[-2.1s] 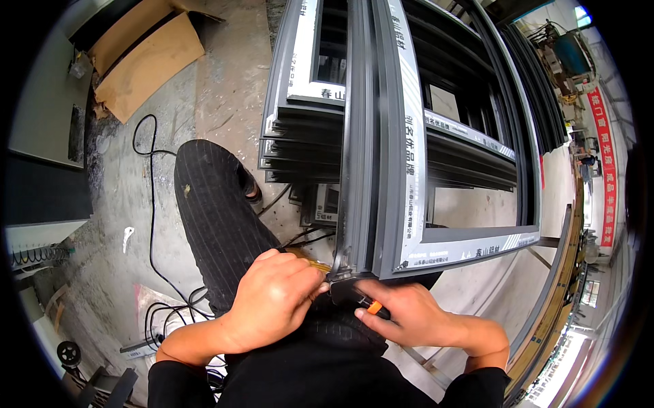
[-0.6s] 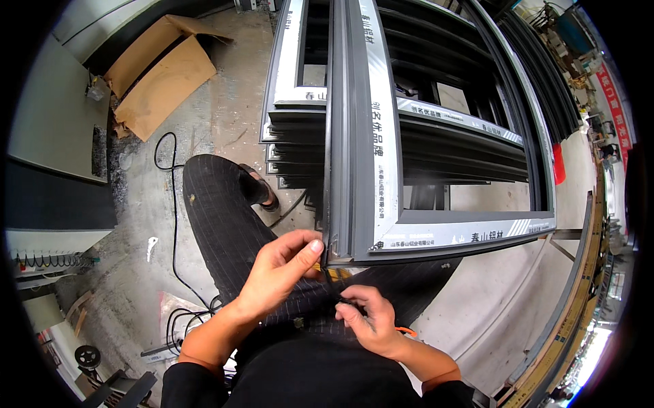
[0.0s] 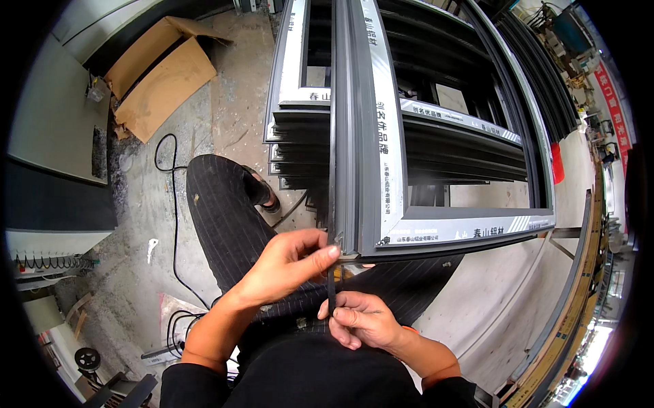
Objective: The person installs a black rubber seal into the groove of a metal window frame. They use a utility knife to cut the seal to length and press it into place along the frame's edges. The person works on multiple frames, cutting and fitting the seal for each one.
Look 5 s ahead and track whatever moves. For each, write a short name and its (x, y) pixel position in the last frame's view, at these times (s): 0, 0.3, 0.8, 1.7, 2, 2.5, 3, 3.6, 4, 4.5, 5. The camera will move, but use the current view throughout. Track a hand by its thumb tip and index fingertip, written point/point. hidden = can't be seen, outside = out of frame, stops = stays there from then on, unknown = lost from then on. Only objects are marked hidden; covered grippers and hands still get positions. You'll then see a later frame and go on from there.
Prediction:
grey metal window frame with white protective film: (448, 107) (448, 107) (448, 107) (448, 107) (448, 107) (448, 107) (444, 113) (433, 92) (399, 66) (391, 64) (392, 61)
black rubber seal strip: (331, 286) (335, 284) (358, 262) (363, 263) (360, 265) (361, 263) (365, 264) (422, 262) (389, 213) (407, 207) (410, 212)
left hand: (336, 245)/(325, 262) (332, 241)/(322, 264) (337, 254)/(336, 271) (347, 258)/(352, 265) (338, 252)/(347, 270) (340, 255)/(347, 275) (357, 265)/(360, 272) (294, 223)/(312, 237) (215, 128)/(233, 150) (259, 142)/(281, 170) (243, 139)/(250, 158)
right hand: (337, 309)/(319, 314) (345, 307)/(328, 306) (383, 274)/(383, 262) (387, 274)/(383, 258) (384, 275)/(385, 262) (385, 273)/(386, 257) (387, 271)/(383, 256) (488, 262)/(497, 251) (481, 265)/(494, 249) (482, 251)/(494, 241) (488, 250)/(492, 252)

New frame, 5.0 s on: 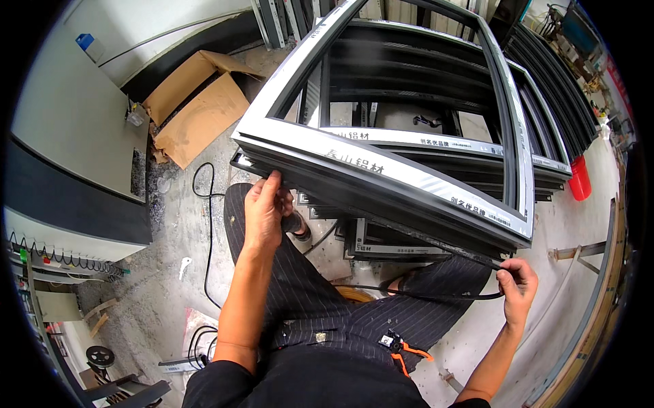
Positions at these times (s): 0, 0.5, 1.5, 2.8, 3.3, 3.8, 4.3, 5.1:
black rubber seal strip: (419, 236) (423, 230) (426, 236) (411, 224) (452, 245) (444, 246) (454, 248) (445, 244)
left hand: (274, 171)/(281, 187) (300, 177)/(300, 192) (356, 198)/(369, 219) (229, 162)/(244, 173) (424, 230)/(426, 245) (428, 229)/(430, 249) (445, 236)/(446, 252) (388, 209)/(390, 233)
right hand: (500, 272)/(505, 274) (518, 255)/(507, 262) (494, 257)/(499, 259) (493, 259)/(498, 261) (489, 260)/(499, 260) (486, 261)/(495, 264) (486, 261)/(494, 264) (494, 262)/(493, 270)

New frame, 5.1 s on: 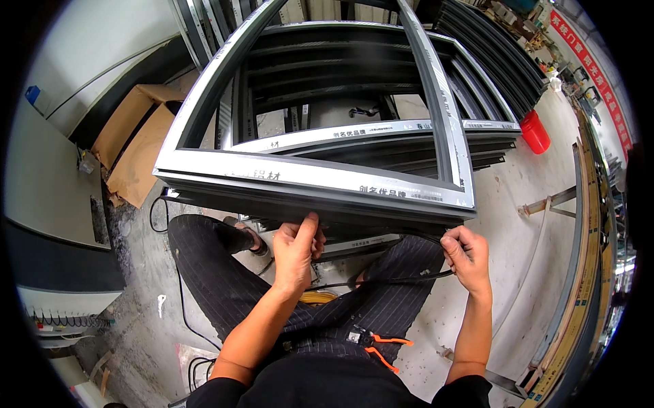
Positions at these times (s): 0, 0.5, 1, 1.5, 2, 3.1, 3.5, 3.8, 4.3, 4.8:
grey metal window frame with white protective film: (329, 89) (329, 89) (329, 89) (329, 89) (329, 89) (348, 92) (335, 101) (321, 110) stops
black rubber seal strip: (393, 230) (392, 229) (400, 230) (405, 233) (272, 241) (272, 241) (272, 241) (296, 270) (300, 285) (303, 279)
orange-handled cutting pliers: (373, 344) (373, 344) (373, 344) (373, 344) (373, 344) (373, 344) (373, 344) (373, 344) (359, 334) (372, 320)
left hand: (311, 211)/(322, 233) (333, 218)/(340, 232) (359, 223)/(359, 230) (380, 227)/(379, 241) (331, 235)/(343, 244) (216, 97)/(228, 95) (225, 224)/(234, 217) (289, 287)/(301, 282) (285, 296)/(308, 295) (289, 289)/(305, 296)
right hand: (443, 239)/(444, 247) (444, 235)/(442, 243) (439, 242)/(443, 247) (436, 244)/(443, 246) (468, 214)/(473, 211) (291, 191)/(319, 211) (284, 192)/(311, 207) (315, 218)/(321, 206) (356, 342)/(363, 323) (376, 308)/(370, 295)

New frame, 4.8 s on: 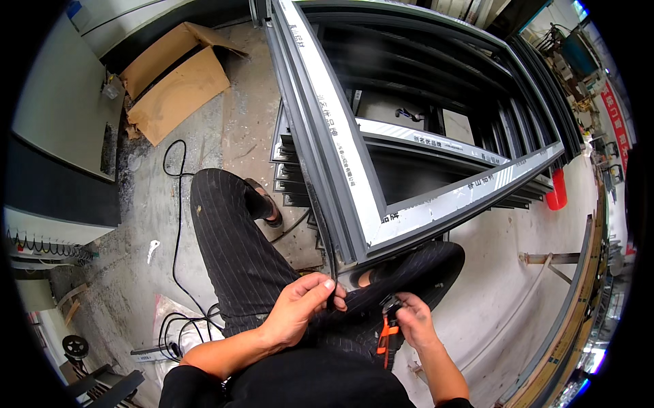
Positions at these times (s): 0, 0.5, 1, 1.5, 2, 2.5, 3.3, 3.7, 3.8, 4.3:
black rubber seal strip: (333, 270) (340, 270) (333, 275) (331, 275) (332, 275) (332, 271) (356, 284) (337, 284) (342, 283) (343, 281)
orange-handled cutting pliers: (387, 326) (385, 332) (363, 307) (353, 308) (357, 307) (382, 326) (375, 346) stops
left hand: (328, 282)/(340, 292) (334, 284)/(341, 293) (319, 293)/(322, 299) (309, 297)/(304, 292) (308, 296)/(303, 292) (309, 293)/(313, 293) (308, 227)/(308, 228) (311, 164)/(313, 179) (313, 167)/(315, 183) (322, 197)/(320, 217)
right hand: (394, 315)/(388, 300) (386, 333)/(369, 319) (366, 331)/(357, 291) (366, 325)/(341, 286) (369, 324)/(343, 284) (390, 341)/(382, 315) (363, 315)/(372, 305) (350, 334)/(344, 328) (358, 331)/(347, 328) (362, 319)/(352, 318)

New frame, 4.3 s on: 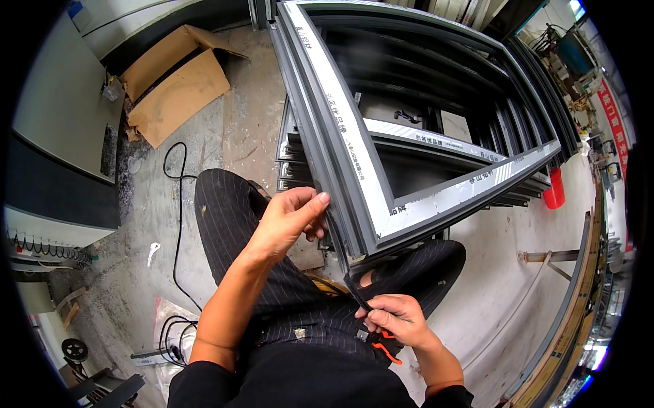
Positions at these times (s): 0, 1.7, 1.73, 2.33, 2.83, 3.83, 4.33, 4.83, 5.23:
grey metal window frame with white protective film: (409, 110) (409, 110) (409, 110) (409, 110) (409, 110) (414, 115) (412, 105) (379, 65) (362, 73)
black rubber seal strip: (347, 277) (353, 278) (354, 278) (368, 270) (371, 269) (458, 248) (465, 213) (342, 113) (350, 125)
left hand: (328, 194)/(326, 213) (337, 234)/(333, 259) (337, 234)/(333, 258) (350, 262)/(347, 275) (359, 263)/(358, 272) (363, 259)/(363, 274) (367, 260)/(367, 272) (195, 114)/(203, 138) (198, 105)/(202, 124)
right hand: (369, 314)/(358, 313) (374, 304)/(378, 293) (376, 302)/(381, 291) (393, 265)/(391, 255) (394, 262)/(389, 251) (537, 233)/(542, 223) (506, 147)/(509, 161) (408, 111)/(419, 123) (470, 154)/(469, 133)

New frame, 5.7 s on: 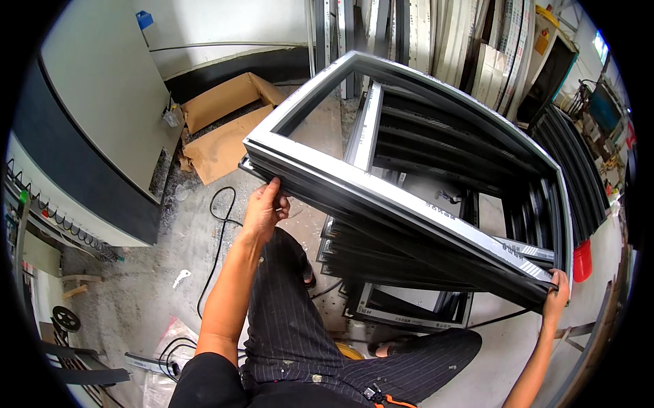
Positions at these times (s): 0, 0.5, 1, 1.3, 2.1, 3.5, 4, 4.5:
grey metal window frame with white protective film: (414, 168) (414, 169) (415, 170) (417, 169) (434, 165) (463, 180) (453, 169) (451, 180)
black rubber seal strip: (414, 235) (415, 237) (416, 237) (417, 235) (438, 249) (483, 278) (487, 282) (461, 284)
left hand: (276, 179)/(281, 192) (301, 193)/(307, 208) (278, 193)/(269, 189) (322, 216)/(316, 200) (369, 238)/(369, 228) (433, 273)/(444, 267) (448, 288)/(465, 278) (407, 207)/(410, 182)
right hand: (559, 274)/(556, 273) (560, 277)/(555, 279) (558, 277)/(554, 278) (558, 275)/(555, 277) (558, 276)/(554, 277) (556, 276)/(553, 275) (555, 276)/(552, 275) (539, 293)/(537, 298)

